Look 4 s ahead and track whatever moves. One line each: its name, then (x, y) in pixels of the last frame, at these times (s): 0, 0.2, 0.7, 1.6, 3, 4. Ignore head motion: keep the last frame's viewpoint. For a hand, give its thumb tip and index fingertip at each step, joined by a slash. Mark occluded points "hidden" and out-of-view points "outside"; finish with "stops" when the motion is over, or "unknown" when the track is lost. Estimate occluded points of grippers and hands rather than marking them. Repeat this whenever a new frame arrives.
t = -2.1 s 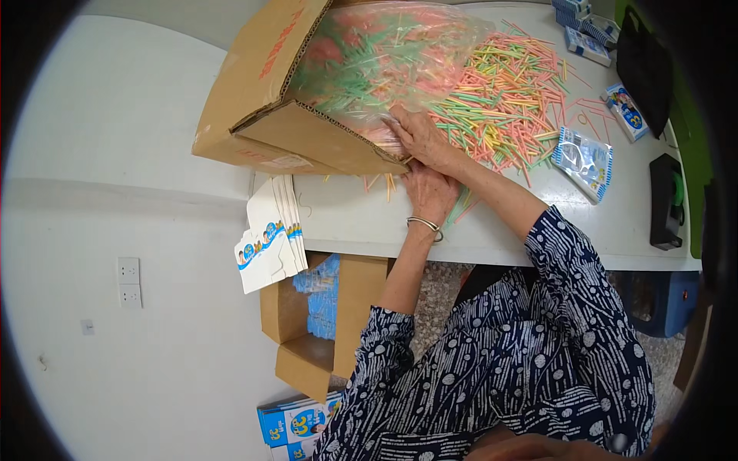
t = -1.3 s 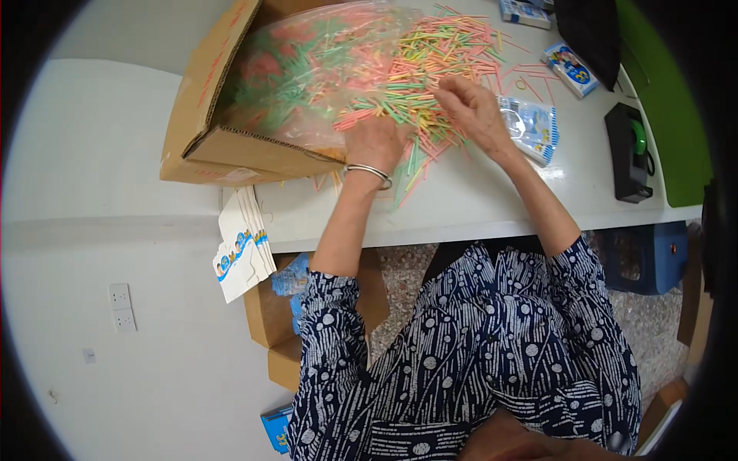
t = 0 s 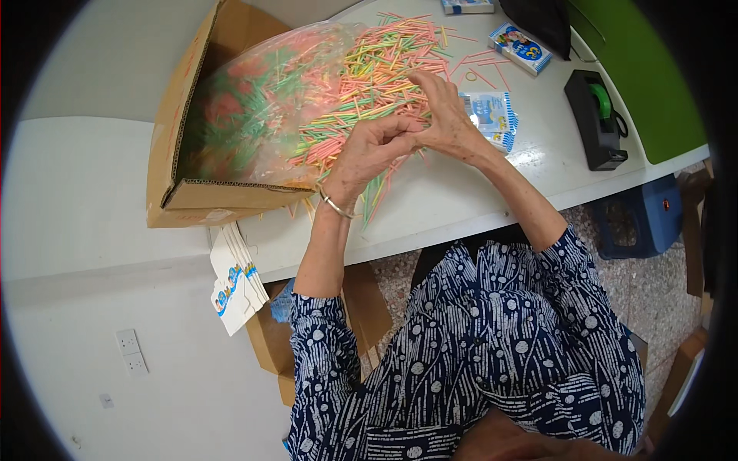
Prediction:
blue and clear plastic pouch: (487, 115) (487, 115) (473, 103) (442, 183) (420, 82) (439, 65)
bunch of colorful candy straws: hidden hidden hidden hidden (356, 85) (367, 104)
left hand: (417, 141)/(423, 133) (412, 147)/(421, 130) (426, 124)/(424, 113) (421, 170)/(419, 166) (359, 73)/(374, 81) (371, 86)/(382, 89)
right hand: (406, 141)/(412, 77) (413, 141)/(422, 78) (481, 103)/(484, 91) (446, 174)/(455, 172) (431, 81)/(419, 83) (452, 69)/(440, 64)

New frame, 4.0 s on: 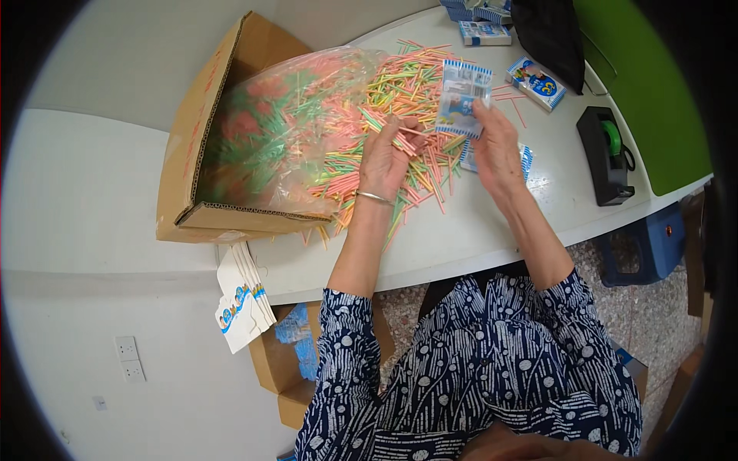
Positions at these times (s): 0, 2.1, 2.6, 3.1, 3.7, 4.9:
blue and clear plastic pouch: (464, 99) (437, 176) (441, 175) (425, 158) (430, 155) (474, 219)
bunch of colorful candy straws: (390, 133) (386, 138) (392, 139) (420, 153) (432, 161) (476, 226)
left hand: (395, 115)/(405, 119) (381, 116)/(414, 127) (404, 132)/(426, 134) (409, 142)/(399, 124) (412, 138)/(394, 114) (471, 212)/(462, 181)
right hand: (476, 103)/(463, 97) (445, 169)/(437, 175) (444, 170)/(433, 167) (442, 154)/(429, 150) (442, 151)/(430, 144) (497, 156)/(504, 136)

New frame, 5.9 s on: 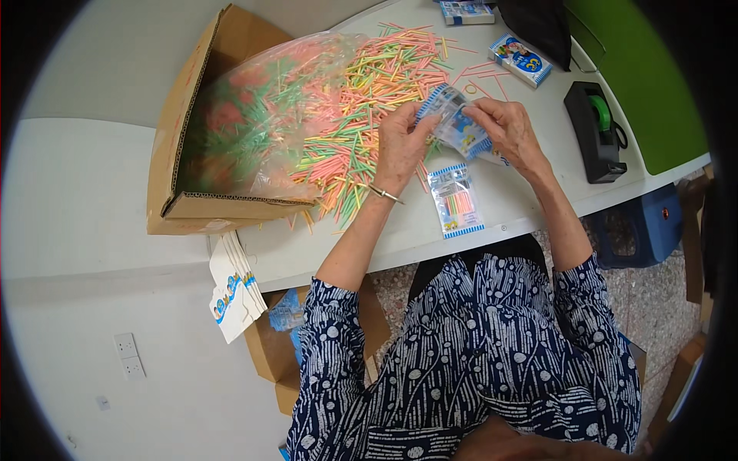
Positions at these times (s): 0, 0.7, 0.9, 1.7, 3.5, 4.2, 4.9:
blue and clear plastic pouch: (455, 121) (446, 129) (439, 131) (459, 127) (408, 76) (399, 83) (423, 120)
bunch of colorful candy straws: hidden hidden hidden hidden (372, 94) (347, 93) (375, 95)
left hand: (438, 118)/(436, 113) (420, 108)/(422, 105) (417, 112)/(412, 113) (403, 157)/(404, 147) (382, 80)/(385, 78) (331, 70)/(355, 70) (366, 70)/(396, 77)
right hand: (470, 115)/(473, 117) (451, 115)/(453, 111) (447, 118)/(452, 115) (474, 122)/(483, 137) (408, 81)/(394, 76) (408, 80)/(399, 82) (433, 118)/(426, 128)

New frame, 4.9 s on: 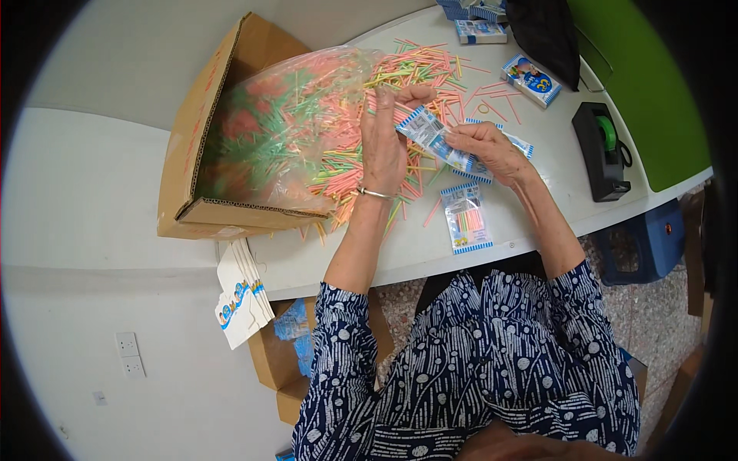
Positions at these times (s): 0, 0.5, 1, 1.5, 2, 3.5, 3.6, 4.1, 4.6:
blue and clear plastic pouch: (438, 138) (436, 141) (447, 167) (470, 213) (466, 218) stops
blue and clear plastic pouch: (476, 158) (476, 158) (476, 158) (486, 151) (474, 145) (437, 156) (436, 155) (438, 150) (441, 149)
bunch of colorful candy straws: (394, 113) (440, 146) (449, 173) (470, 219) stops
left hand: (386, 87)/(415, 96) (423, 120)/(424, 111) (450, 154)/(442, 128) (471, 203)/(466, 177) (466, 139)/(453, 118) (391, 248)/(353, 225) (396, 243)/(350, 216) (380, 207)/(353, 195) (357, 186)/(356, 182)
right hand: (448, 137)/(440, 146) (450, 139)/(441, 142) (452, 179)/(454, 185) (490, 152)/(496, 136) (486, 133)/(486, 114) (453, 145)/(458, 157) stops

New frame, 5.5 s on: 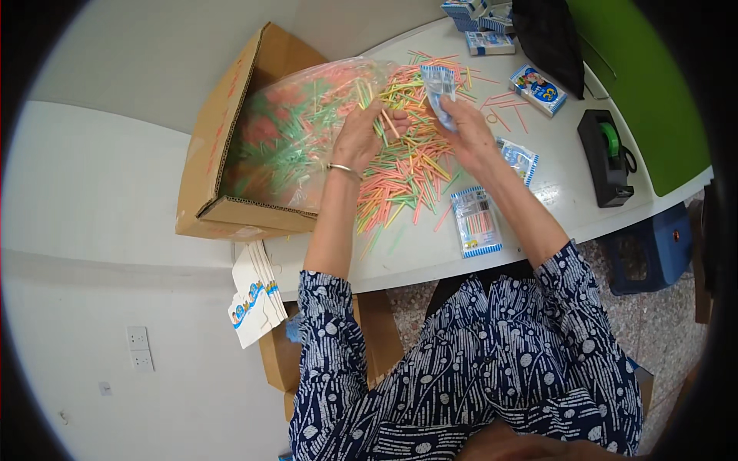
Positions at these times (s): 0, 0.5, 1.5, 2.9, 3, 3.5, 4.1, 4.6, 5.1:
blue and clear plastic pouch: (439, 95) (438, 109) (444, 161) (452, 152) (449, 158) (445, 171) (447, 176) (456, 196) (470, 210)
bunch of colorful candy straws: (376, 109) (399, 124) (394, 122) (454, 160) (452, 164) (448, 178) (447, 179) (456, 204) (474, 216)
left hand: (385, 101)/(397, 114) (413, 108)/(419, 110) (381, 101)/(414, 105) (391, 181)/(387, 180) (390, 164)/(389, 165) (392, 156)/(406, 143) (436, 159)/(437, 134) (449, 167)/(451, 145) (465, 191)/(463, 164)
right hand: (440, 97)/(431, 98) (439, 108)/(427, 105) (451, 160)/(451, 172) (465, 150)/(458, 156) (460, 156)/(456, 164) (455, 167)/(449, 170) (455, 163)/(444, 167) (457, 197)/(458, 201) (471, 209)/(482, 216)

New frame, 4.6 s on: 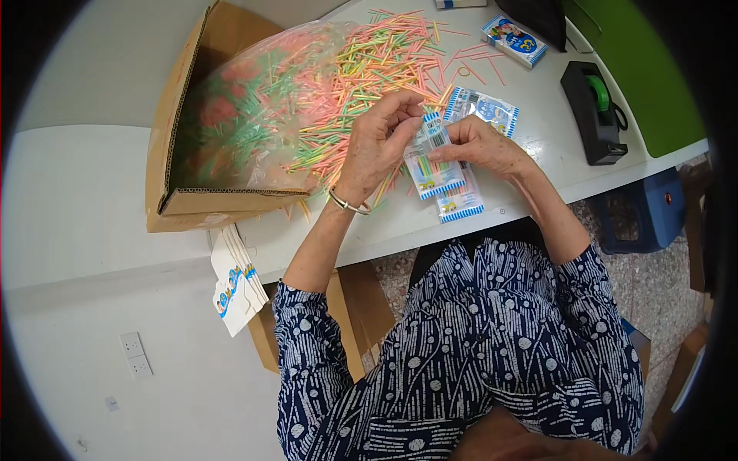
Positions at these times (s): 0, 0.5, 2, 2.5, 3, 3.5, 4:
blue and clear plastic pouch: (431, 157) (448, 171) (442, 170) stops
blue and clear plastic pouch: (481, 113) (481, 113) (474, 107) (462, 80) (386, 61) (385, 58) (398, 77)
bunch of colorful candy straws: (431, 165) (453, 176) (443, 172) stops
bunch of colorful candy straws: hidden hidden hidden (368, 97) (357, 91) (351, 89) (337, 80)
left hand: (420, 125)/(420, 101) (441, 151)/(437, 121) (397, 140)/(407, 123) (381, 107)/(384, 92) (346, 70)/(363, 64) (350, 71)/(360, 66) (339, 68)/(350, 66)
right hand: (432, 157)/(434, 162) (449, 170)/(462, 177) (485, 96)/(497, 96) (471, 72)/(475, 78) (404, 52)/(388, 50) (400, 49)/(393, 44) (405, 69)/(406, 78)

